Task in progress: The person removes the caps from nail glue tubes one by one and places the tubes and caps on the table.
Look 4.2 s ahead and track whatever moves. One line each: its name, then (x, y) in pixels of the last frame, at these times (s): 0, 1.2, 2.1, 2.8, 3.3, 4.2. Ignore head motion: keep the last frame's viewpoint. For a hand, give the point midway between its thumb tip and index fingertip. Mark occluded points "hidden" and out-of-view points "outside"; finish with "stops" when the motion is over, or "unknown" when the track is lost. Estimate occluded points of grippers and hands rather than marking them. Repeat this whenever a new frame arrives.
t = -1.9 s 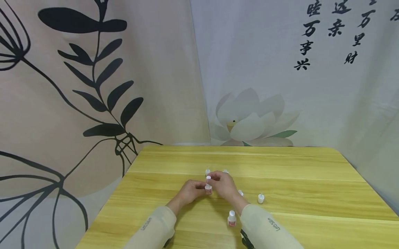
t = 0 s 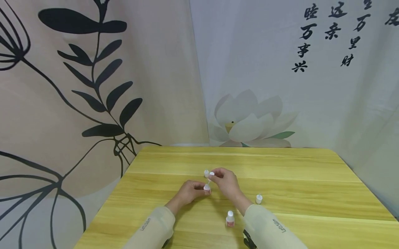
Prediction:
white glue cap with brush: (211, 175) (218, 172) stops
right hand: (206, 175) (213, 170) stops

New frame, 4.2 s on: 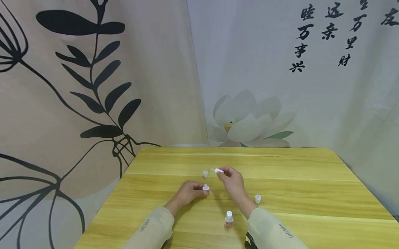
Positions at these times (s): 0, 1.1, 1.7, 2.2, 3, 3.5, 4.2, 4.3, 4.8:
white glue cap with brush: (219, 171) (220, 170) (220, 170) (220, 171) (221, 171) (221, 172) (219, 173) (217, 174) (214, 179)
right hand: (214, 170) (215, 170) (215, 169) (215, 170) (216, 170) (216, 170) (213, 173) (212, 174) (208, 180)

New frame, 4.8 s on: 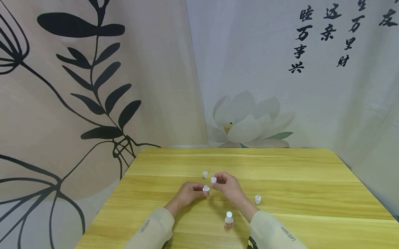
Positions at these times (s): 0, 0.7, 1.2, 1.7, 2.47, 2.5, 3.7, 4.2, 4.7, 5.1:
white glue cap with brush: (214, 180) (211, 187) (210, 193) (210, 196) (210, 200) (210, 200) (211, 205) stops
right hand: (208, 181) (205, 189) (204, 195) (205, 198) (204, 202) (204, 202) (206, 207) (205, 201) (206, 188) (210, 183)

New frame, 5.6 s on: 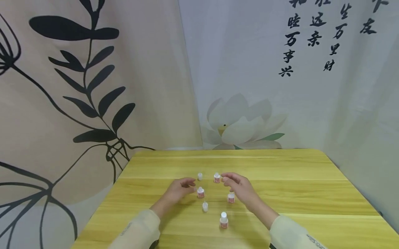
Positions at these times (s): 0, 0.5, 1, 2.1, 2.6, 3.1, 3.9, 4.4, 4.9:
left hand: (192, 184) (195, 173) (211, 191) (222, 215) stops
right hand: (219, 177) (226, 199) (223, 215) (219, 220) stops

